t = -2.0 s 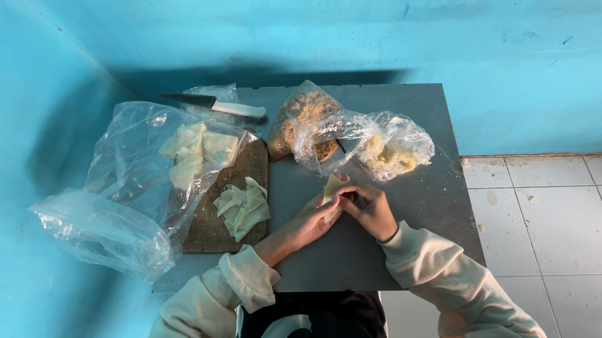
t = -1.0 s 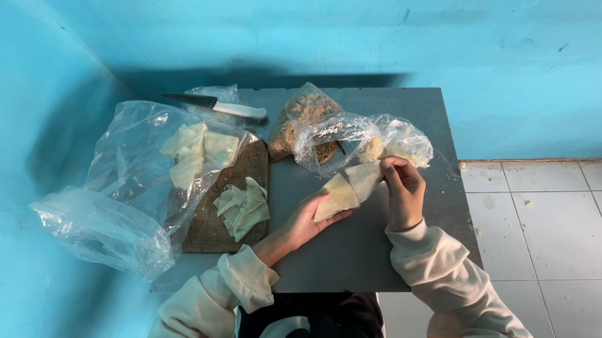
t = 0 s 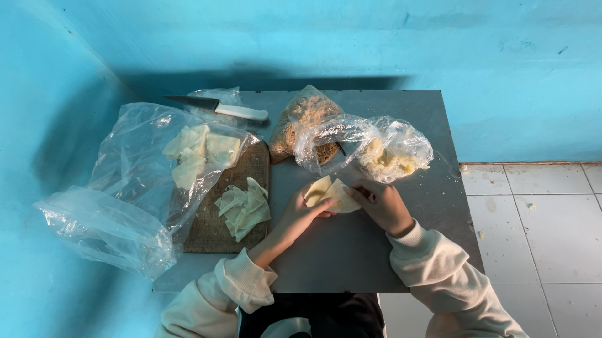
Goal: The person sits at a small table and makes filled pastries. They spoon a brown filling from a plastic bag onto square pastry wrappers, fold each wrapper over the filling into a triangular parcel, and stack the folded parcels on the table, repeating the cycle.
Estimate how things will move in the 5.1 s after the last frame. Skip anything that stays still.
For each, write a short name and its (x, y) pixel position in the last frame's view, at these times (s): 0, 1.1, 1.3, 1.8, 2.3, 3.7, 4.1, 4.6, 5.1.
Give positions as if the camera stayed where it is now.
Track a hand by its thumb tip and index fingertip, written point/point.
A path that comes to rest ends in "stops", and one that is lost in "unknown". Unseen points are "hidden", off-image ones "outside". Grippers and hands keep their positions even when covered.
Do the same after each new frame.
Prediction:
thin stack of pastry wrappers: (318, 192) (327, 197) (335, 203) (334, 198) (336, 201) (334, 210) (335, 214) (344, 222) (316, 198)
square pastry wrapper: hidden hidden hidden hidden hidden hidden (339, 203) (360, 185) (324, 204)
left hand: (331, 199)/(330, 186) (326, 192)/(338, 190) (325, 190)/(346, 190) (319, 185)/(350, 182) (319, 193)/(345, 183) (333, 202)/(347, 199) (340, 208)/(353, 206) (349, 223)/(365, 216) (324, 192)/(332, 189)
right hand: (349, 192)/(351, 186) (355, 185)/(357, 173) (349, 203)/(354, 187) (337, 222)/(334, 207) (336, 220)/(336, 208) (344, 201)/(343, 191) (347, 199)/(345, 190) (370, 176)/(368, 169) (343, 219)/(342, 209)

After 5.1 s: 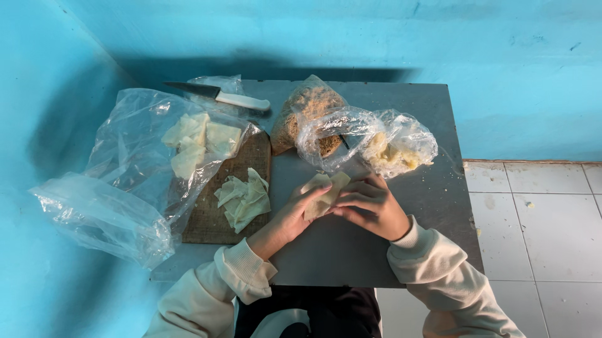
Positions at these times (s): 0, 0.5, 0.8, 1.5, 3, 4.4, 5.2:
square pastry wrapper: (325, 197) (339, 189) (342, 193) (341, 195) (352, 201) hidden hidden
left hand: (325, 185)/(333, 182) (330, 189)/(330, 180) (333, 194)/(327, 185) (334, 200)/(323, 188) (309, 170)/(341, 176) (332, 200)/(328, 197) (328, 203)/(325, 198)
right hand: (343, 213)/(342, 203) (350, 192)/(345, 190) (349, 197)/(352, 190) (347, 202)/(354, 185) (344, 196)/(352, 176) (347, 198)/(351, 190) (342, 204)/(352, 190)

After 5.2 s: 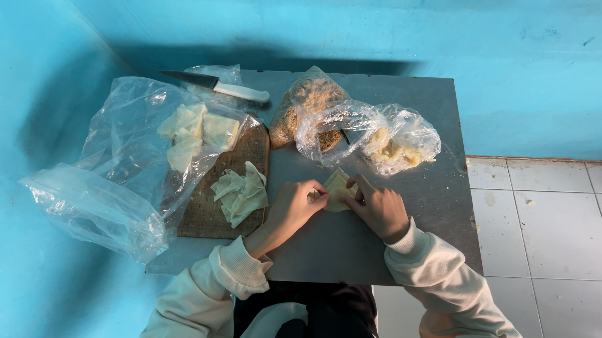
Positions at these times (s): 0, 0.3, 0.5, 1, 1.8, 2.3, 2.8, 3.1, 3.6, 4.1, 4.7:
thin stack of pastry wrappers: (313, 195) (306, 187) (318, 190) (330, 210) (336, 197) (334, 190) (338, 181) (340, 182) (341, 185) (339, 188) (340, 192)
square pastry wrapper: (338, 192) (349, 202) stops
left hand: (328, 198)/(324, 193) (315, 167)/(329, 174) (303, 161)/(335, 167) (309, 170)/(349, 187) (333, 190)/(348, 195) (326, 183)/(343, 187) (328, 185)/(345, 188) (330, 189)/(346, 184) (333, 193)/(345, 191) (332, 192)/(344, 184) (333, 194)/(343, 184)
right hand: (342, 199)/(352, 186) (342, 196)/(353, 190) (350, 189)/(354, 179) (333, 204)/(329, 187) (352, 188)/(358, 179) (330, 212)/(341, 191) (337, 202)/(339, 189) (346, 199)/(348, 186) (348, 194)/(350, 185) (364, 182)/(361, 178) (386, 164)/(382, 159)

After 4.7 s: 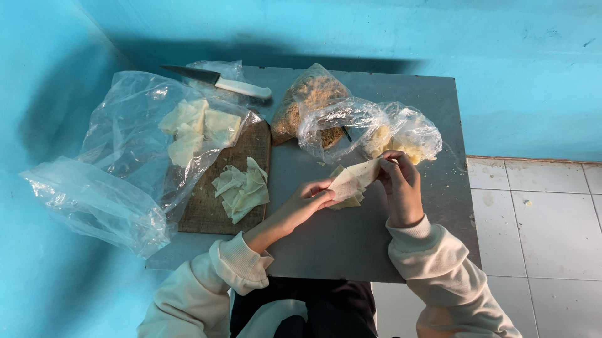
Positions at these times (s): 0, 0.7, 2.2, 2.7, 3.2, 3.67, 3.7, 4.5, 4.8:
thin stack of pastry wrappers: (340, 190) (340, 194) (314, 190) hidden hidden hidden hidden (336, 195) (338, 192)
square pastry wrapper: (360, 175) (376, 172) (346, 190) (342, 198) (341, 198) (339, 199) (340, 208) stops
left hand: (333, 192)/(343, 182) (323, 180)/(340, 185) (334, 192)/(335, 186) (332, 199)/(335, 191) (332, 202)/(335, 189) (331, 193)/(327, 185) (330, 188)/(326, 183) (315, 168)/(340, 163) (333, 190)/(341, 175)
right hand: (387, 162)/(382, 158) (399, 157)/(395, 153) (361, 184)/(352, 180) (348, 200)/(351, 192) (347, 203)/(354, 193) (346, 204)/(353, 196) (346, 204)/(352, 197) (333, 207)/(334, 184) (345, 198)/(346, 186)

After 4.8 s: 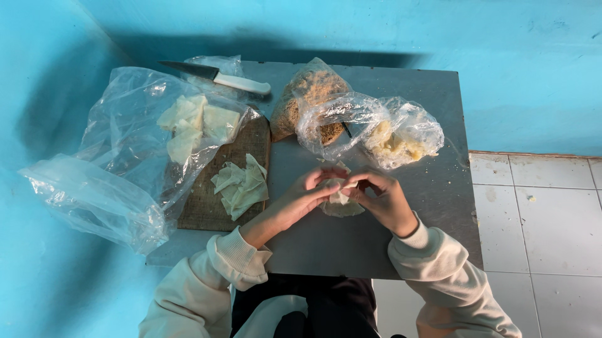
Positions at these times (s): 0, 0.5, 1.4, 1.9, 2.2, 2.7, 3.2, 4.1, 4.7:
thin stack of pastry wrappers: (339, 189) (343, 180) (341, 189) (343, 206) (340, 207) (341, 208) (340, 208) (334, 212) (334, 212)
left hand: (333, 186)/(342, 171) (333, 184)/(335, 177) (336, 188)/(331, 183) (336, 206)/(332, 201) (333, 206)/(329, 202) (334, 207)/(328, 203) (333, 206)/(327, 202) (154, 267)/(154, 264) (181, 180)/(187, 146)
right hand: (346, 194)/(347, 182) (361, 180)/(356, 171) (355, 196)/(356, 176) (353, 214)/(361, 200) (348, 214)/(358, 203) (347, 215)/(358, 206) (347, 216)/(358, 207) (343, 206)/(342, 198) (326, 216)/(319, 201)

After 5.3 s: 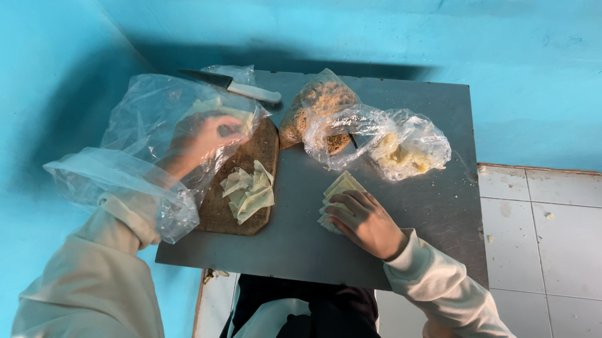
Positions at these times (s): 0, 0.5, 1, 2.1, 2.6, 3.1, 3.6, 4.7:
large clear plastic bag: (157, 152) (157, 154) (159, 151) (159, 152) (150, 164) (153, 181) (180, 135) (202, 134)
thick stack of pastry wrappers: hidden hidden (232, 119) (231, 117) (194, 139) (201, 140) (216, 133) (226, 215)
left hand: (251, 138)/(242, 121) (246, 129)/(246, 122) (242, 109)/(243, 99) (224, 103)/(223, 97) (167, 154)/(185, 135) (182, 160)/(194, 140) (208, 136)/(221, 117) (212, 220)/(207, 203)
right hand: (333, 222)/(330, 212) (358, 188)/(361, 186) (347, 195)/(352, 193) (347, 195)/(351, 193) (345, 197)/(350, 195) (351, 189)/(355, 187) (345, 194)/(348, 192) (360, 197)/(355, 188)

